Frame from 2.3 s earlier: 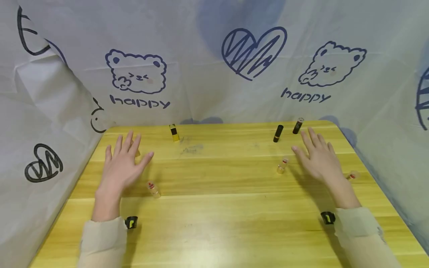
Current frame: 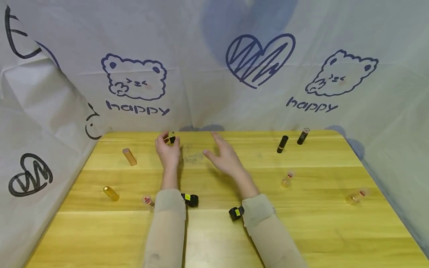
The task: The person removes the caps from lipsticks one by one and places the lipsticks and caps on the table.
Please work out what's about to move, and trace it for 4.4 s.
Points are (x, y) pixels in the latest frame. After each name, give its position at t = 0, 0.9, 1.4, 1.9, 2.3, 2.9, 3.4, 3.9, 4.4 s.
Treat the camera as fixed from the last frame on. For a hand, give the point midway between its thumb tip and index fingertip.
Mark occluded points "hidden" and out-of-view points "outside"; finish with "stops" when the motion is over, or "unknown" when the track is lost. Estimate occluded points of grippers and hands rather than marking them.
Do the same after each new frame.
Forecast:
black square lipstick cap: (172, 138) (177, 133) (185, 129) (191, 128) (194, 128) (187, 126) (179, 127) (182, 137) (184, 147)
square gold lipstick: hidden (184, 141) (194, 137) (200, 135) (204, 135) (202, 136) (204, 135) (202, 137) (202, 146)
left hand: (174, 135) (178, 131) (185, 128) (189, 127) (192, 127) (185, 125) (179, 126) (183, 135) (184, 144)
right hand: (207, 140) (195, 137) (196, 135) (199, 133) (200, 135) (202, 136) (204, 135) (205, 139) (202, 146)

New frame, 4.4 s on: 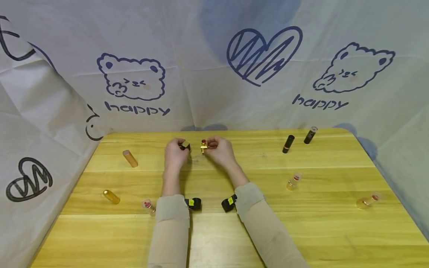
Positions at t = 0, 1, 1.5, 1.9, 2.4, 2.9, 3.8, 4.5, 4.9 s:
left hand: (186, 145) (188, 150) (187, 146) (186, 133) (182, 134) (165, 143) (149, 177) (154, 199) (154, 198)
right hand: (204, 146) (206, 149) (206, 146) (210, 136) (214, 139) (213, 150) (196, 174) (175, 187) (165, 191)

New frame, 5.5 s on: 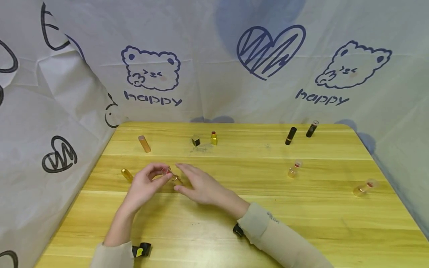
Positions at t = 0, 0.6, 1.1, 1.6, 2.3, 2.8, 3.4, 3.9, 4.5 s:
clear lipstick cap: (168, 172) (174, 166) (177, 166) (180, 166) (181, 166) (175, 161) (172, 161) (177, 171) (184, 181)
shiny rose-gold lipstick with red tip: (175, 179) (182, 173) (185, 172) (187, 171) (188, 171) (188, 171) (195, 165) (201, 171) (202, 179)
left hand: (172, 170) (175, 164) (178, 162) (180, 162) (181, 162) (173, 158) (172, 157) (179, 167) (185, 176)
right hand: (176, 173) (182, 170) (185, 171) (187, 172) (188, 172) (191, 172) (195, 165) (200, 171) (201, 179)

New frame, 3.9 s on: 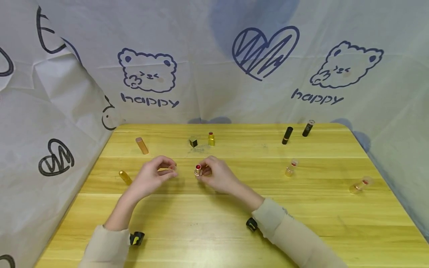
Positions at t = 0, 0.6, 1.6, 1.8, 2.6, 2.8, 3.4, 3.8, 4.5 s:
clear lipstick cap: (174, 172) (182, 182) stops
shiny rose-gold lipstick with red tip: (198, 171) (200, 180) stops
left hand: (177, 168) (182, 177) (184, 183) (185, 182) (170, 145) (163, 138) (142, 131) (143, 136) (145, 137)
right hand: (197, 172) (198, 179) (199, 182) (199, 182) (190, 156) (188, 151) (181, 143) (179, 141) (174, 141)

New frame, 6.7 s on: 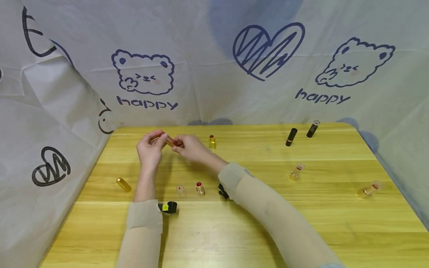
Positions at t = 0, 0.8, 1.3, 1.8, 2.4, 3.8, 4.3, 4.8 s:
copper lipstick cap: (164, 136) (159, 135) (169, 139) (177, 147) (185, 158) (187, 168) stops
copper lipstick: (173, 142) (181, 143) (192, 140) (205, 148) (209, 157) (210, 162) stops
left hand: (166, 133) (158, 129) (169, 133) (179, 141) (188, 155) (190, 165) (189, 160) (174, 141)
right hand: (173, 146) (182, 145) (192, 141) (204, 149) (208, 157) (207, 164) (207, 162) (211, 154)

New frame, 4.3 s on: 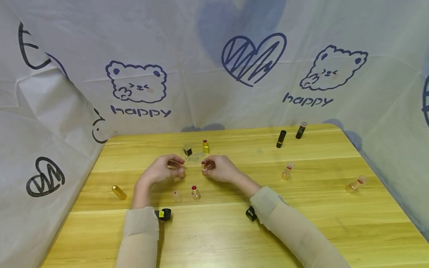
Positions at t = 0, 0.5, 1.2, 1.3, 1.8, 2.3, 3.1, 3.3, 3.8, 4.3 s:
gold bullet-shaped lipstick: (119, 192) (119, 192) (119, 192) (119, 192) (119, 192) (120, 193) (135, 197) (143, 197) (157, 199) (169, 199)
left hand: (184, 166) (169, 147) (127, 161) (123, 165) (117, 180) (125, 186) (138, 188) (144, 189) (158, 191) (168, 191)
right hand: (202, 166) (205, 158) (206, 169) (206, 172) (204, 183) (202, 190) (197, 195) (194, 196) (185, 198) (177, 198)

